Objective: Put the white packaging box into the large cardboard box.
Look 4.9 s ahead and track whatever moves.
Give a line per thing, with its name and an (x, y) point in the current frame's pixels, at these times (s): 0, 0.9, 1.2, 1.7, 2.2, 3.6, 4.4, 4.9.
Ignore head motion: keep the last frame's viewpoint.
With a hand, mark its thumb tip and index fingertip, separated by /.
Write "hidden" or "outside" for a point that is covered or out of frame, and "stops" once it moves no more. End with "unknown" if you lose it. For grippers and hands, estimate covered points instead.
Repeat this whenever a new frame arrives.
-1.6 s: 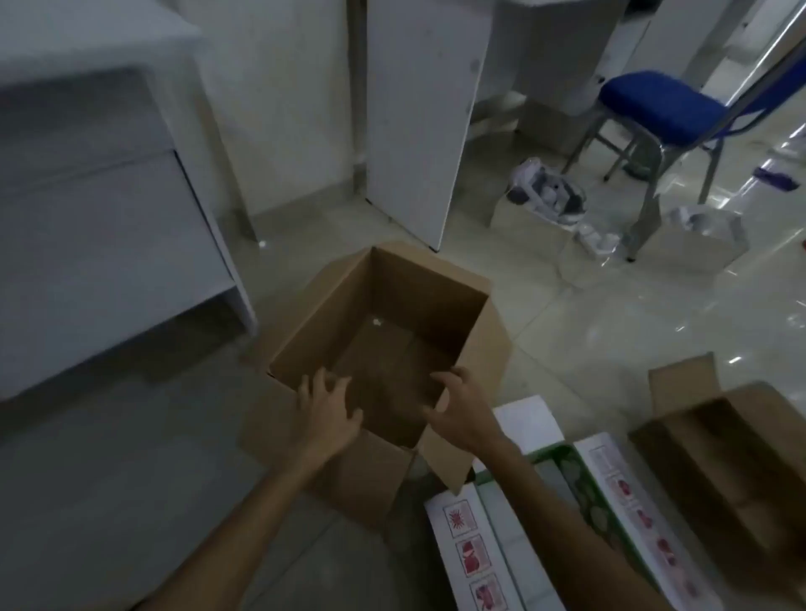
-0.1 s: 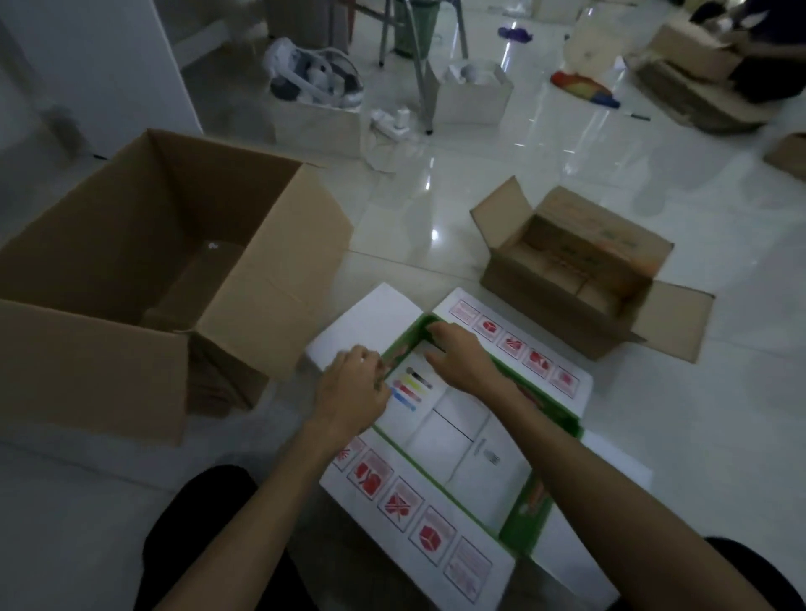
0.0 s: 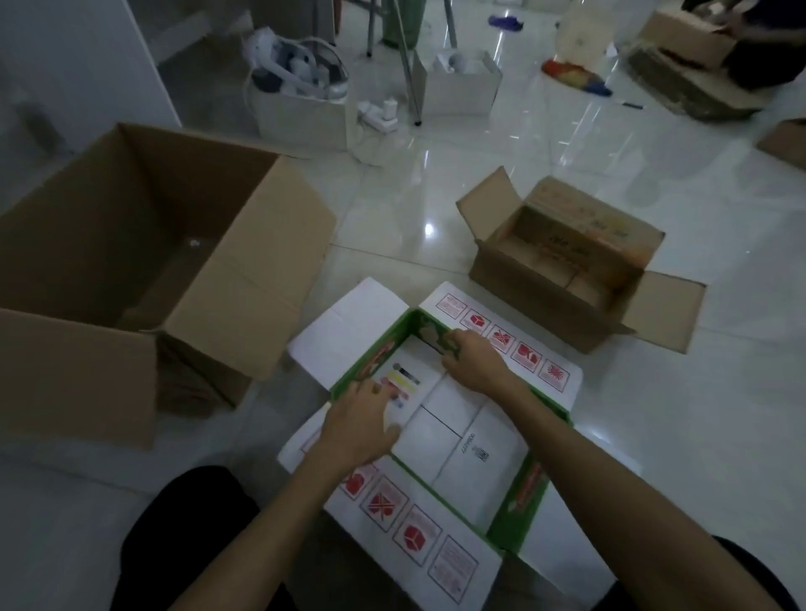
white and green packaging box: (447, 431) (448, 391) (431, 356) (428, 339) stops
small printed cardboard box: (560, 271) (560, 271) (560, 271) (560, 271) (562, 261) (695, 374) (721, 392) (721, 392)
left hand: (400, 422)/(394, 393) (408, 386)/(383, 355) (372, 338)/(373, 318) (418, 309)/(407, 280) (561, 266)/(523, 256) (626, 414)/(646, 383) (533, 360)/(536, 343) (401, 377)/(403, 357)
right hand: (444, 355)/(443, 342) (521, 402)/(530, 371) (491, 381)/(503, 358) (522, 339)/(525, 341) (626, 303)/(612, 289) (708, 461)/(714, 448) (569, 378)/(569, 358) (499, 387)/(541, 366)

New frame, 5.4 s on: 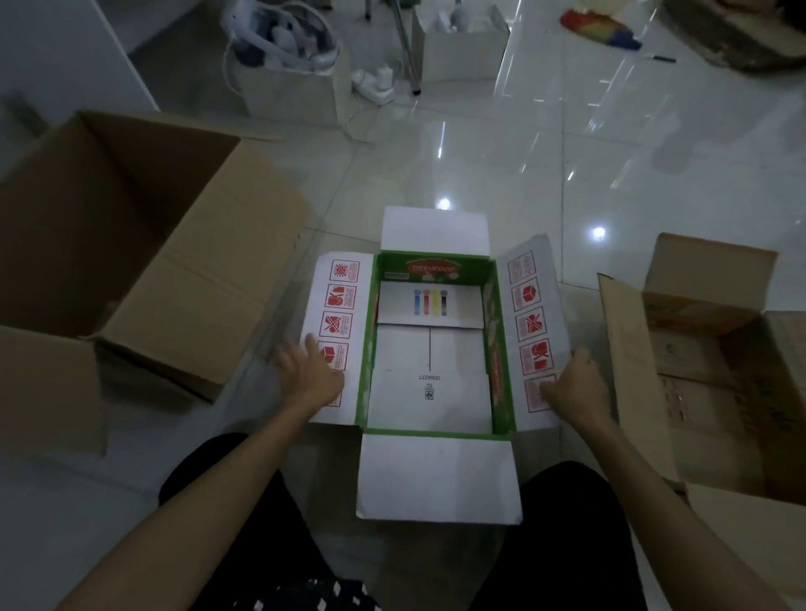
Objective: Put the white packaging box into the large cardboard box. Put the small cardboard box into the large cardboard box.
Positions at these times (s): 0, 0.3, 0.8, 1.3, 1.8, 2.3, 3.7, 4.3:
white and green packaging box: (431, 346) (436, 346) (403, 277) (187, 188) outside outside (77, 225) (72, 235)
left hand: (341, 374)/(310, 336) (326, 363)/(312, 347) (297, 252)/(293, 231) outside outside outside (29, 227)/(31, 210) (259, 273)/(268, 242)
right hand: (537, 382)/(565, 364) (543, 363)/(545, 350) (542, 275)/(555, 251) (322, 132)/(357, 114) (40, 85)/(78, 73) (10, 149)/(45, 122) (114, 245)/(128, 245) (275, 283)/(276, 259)

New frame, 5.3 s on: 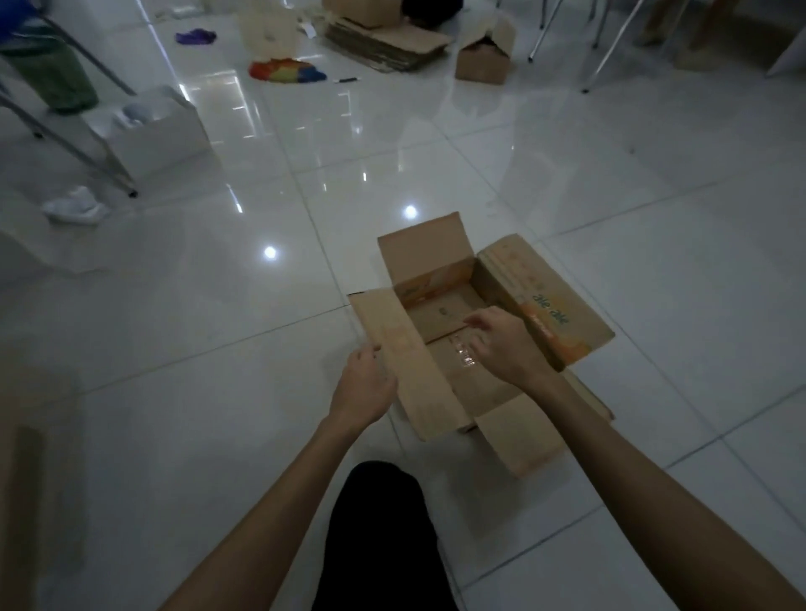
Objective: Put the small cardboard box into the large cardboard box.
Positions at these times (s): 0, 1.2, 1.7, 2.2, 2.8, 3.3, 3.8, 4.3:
small printed cardboard box: (479, 340) (447, 348) (347, 358) (113, 416) outside outside outside outside
left hand: (396, 370)/(379, 344) (372, 330)/(368, 311) (212, 342)/(216, 312) outside outside outside outside outside
right hand: (474, 336)/(466, 323) (545, 309)/(546, 303) (436, 312)/(438, 302) (166, 350)/(175, 329) outside outside outside outside

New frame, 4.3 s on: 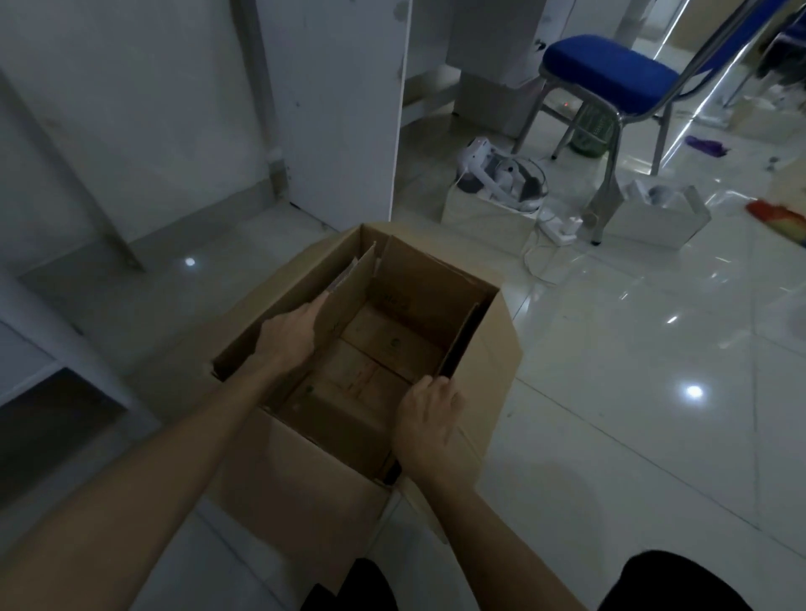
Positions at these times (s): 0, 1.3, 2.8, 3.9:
large brown cardboard box: (359, 372) (390, 378) (284, 273) (180, 227)
left hand: (306, 326)/(325, 285) (353, 428)/(332, 397) (259, 313)/(252, 331) (145, 259)/(154, 268)
right hand: (418, 410)/(424, 401) (456, 332)/(471, 275) (332, 263)/(355, 222) (226, 221)/(257, 180)

